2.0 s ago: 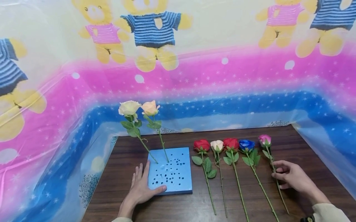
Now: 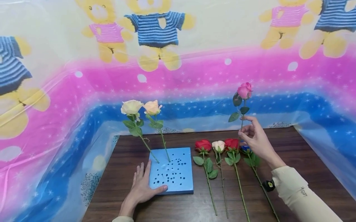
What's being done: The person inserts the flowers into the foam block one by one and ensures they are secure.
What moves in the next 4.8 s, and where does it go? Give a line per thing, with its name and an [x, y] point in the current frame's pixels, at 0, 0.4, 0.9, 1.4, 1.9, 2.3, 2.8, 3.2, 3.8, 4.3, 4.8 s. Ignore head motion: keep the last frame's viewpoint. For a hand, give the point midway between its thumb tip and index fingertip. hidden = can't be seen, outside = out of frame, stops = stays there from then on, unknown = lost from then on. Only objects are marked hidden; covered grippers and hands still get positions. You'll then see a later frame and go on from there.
pink rose: [243, 115] [224, 113] [202, 115] [188, 118] [182, 123] [181, 126] [179, 127] stops
right hand: [233, 124] [216, 122] [195, 124] [182, 127] [176, 130] [175, 133] [174, 137] [175, 138] [179, 136] [190, 134] [221, 132]

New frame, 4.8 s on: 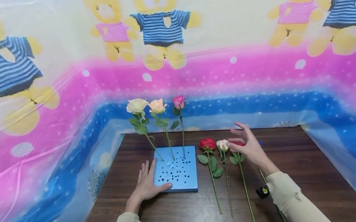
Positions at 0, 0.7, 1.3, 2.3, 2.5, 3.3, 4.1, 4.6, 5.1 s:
blue rose: [262, 174] [262, 174] [262, 174] [262, 174] [262, 174] [265, 178] [271, 177] [273, 173] [275, 163]
right hand: [225, 131] [262, 138] [264, 149] [257, 166] [257, 167] [254, 172] [257, 173] [258, 165] [261, 158]

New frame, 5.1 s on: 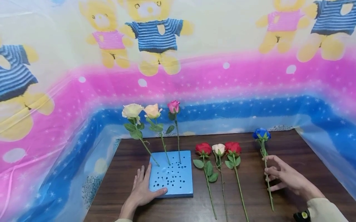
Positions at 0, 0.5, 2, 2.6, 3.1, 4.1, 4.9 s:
blue rose: [266, 165] [267, 160] [265, 128] [232, 124] [205, 125] [170, 132] [153, 139]
right hand: [256, 162] [257, 159] [252, 138] [222, 133] [197, 135] [164, 141] [150, 148]

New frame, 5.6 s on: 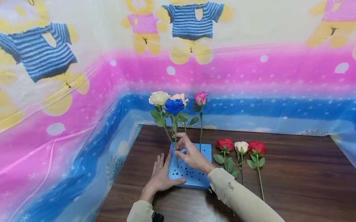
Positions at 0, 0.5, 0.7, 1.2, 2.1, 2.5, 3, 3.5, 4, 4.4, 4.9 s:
right hand: [171, 142] [173, 142] [175, 141] [184, 137] [227, 131] [259, 138] [266, 145] [258, 164] [254, 172] [251, 174] [251, 176]

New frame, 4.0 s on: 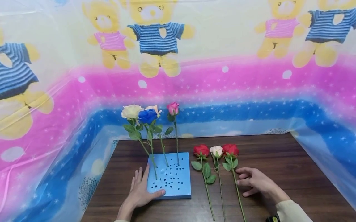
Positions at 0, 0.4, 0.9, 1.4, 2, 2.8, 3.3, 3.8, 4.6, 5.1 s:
red rose: [235, 179] [235, 179] [236, 180] [236, 180] [235, 160] [236, 142] [225, 135] [199, 136] [173, 138] [170, 139]
right hand: [230, 173] [228, 175] [228, 177] [229, 177] [227, 159] [225, 148] [215, 141] [191, 141] [167, 146] [164, 146]

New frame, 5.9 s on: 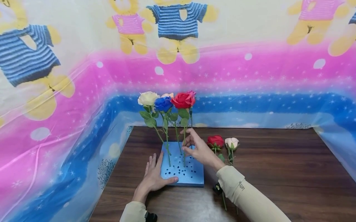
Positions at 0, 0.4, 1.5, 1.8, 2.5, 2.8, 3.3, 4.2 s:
right hand: [178, 139] [178, 139] [193, 135] [204, 133] [233, 130] [234, 140] [232, 155] [227, 169]

